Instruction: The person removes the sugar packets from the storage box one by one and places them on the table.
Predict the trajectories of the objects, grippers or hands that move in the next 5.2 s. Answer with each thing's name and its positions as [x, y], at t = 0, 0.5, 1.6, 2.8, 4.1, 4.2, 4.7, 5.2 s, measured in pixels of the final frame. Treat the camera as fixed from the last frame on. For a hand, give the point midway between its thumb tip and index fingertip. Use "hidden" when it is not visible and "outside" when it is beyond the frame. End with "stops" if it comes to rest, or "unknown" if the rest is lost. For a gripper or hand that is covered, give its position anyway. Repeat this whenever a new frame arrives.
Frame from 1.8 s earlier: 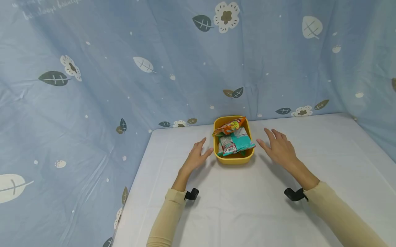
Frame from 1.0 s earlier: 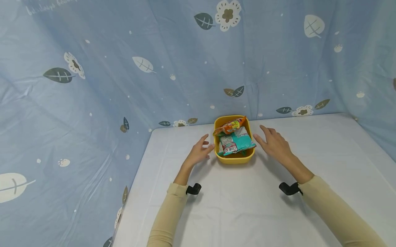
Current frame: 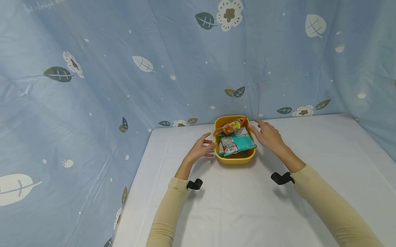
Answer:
right hand: [253, 122] [249, 121] [243, 118] [235, 118] stops

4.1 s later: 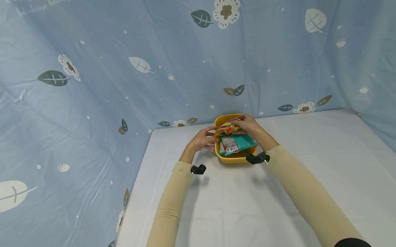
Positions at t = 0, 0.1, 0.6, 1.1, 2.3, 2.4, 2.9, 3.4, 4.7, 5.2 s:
orange Fox's candy packet: [228, 128] [228, 128] [229, 127] [231, 127] [237, 124] [238, 124] [242, 123] [245, 121] [256, 118] [262, 119]
right hand: [234, 119] [234, 119] [235, 119] [237, 119] [245, 115] [246, 114] [249, 114] [252, 112] [264, 110] [271, 111]

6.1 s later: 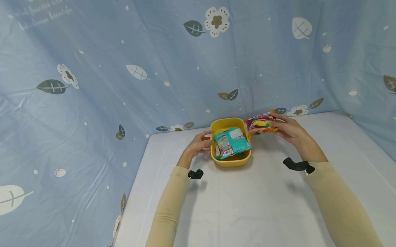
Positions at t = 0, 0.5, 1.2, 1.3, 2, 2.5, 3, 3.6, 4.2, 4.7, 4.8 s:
orange Fox's candy packet: [262, 124] [264, 126] [263, 130] [263, 131] [261, 132] [260, 134] stops
right hand: [270, 118] [272, 120] [273, 124] [272, 124] [270, 128] [269, 130] [270, 132] stops

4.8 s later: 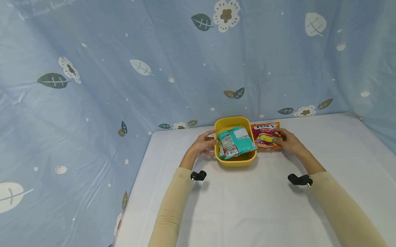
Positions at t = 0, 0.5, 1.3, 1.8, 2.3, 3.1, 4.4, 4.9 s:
right hand: [275, 134] [276, 134] [275, 134] [274, 135] [272, 134] [258, 130] [238, 129] [233, 129]

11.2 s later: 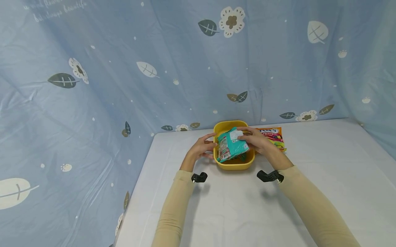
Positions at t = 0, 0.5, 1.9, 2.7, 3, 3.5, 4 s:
teal candy packet: [233, 145] [233, 144] [234, 142] [237, 142] [238, 141] [241, 140] [244, 139]
right hand: [237, 133] [238, 132] [239, 130] [242, 129] [244, 129] [247, 127] [250, 126]

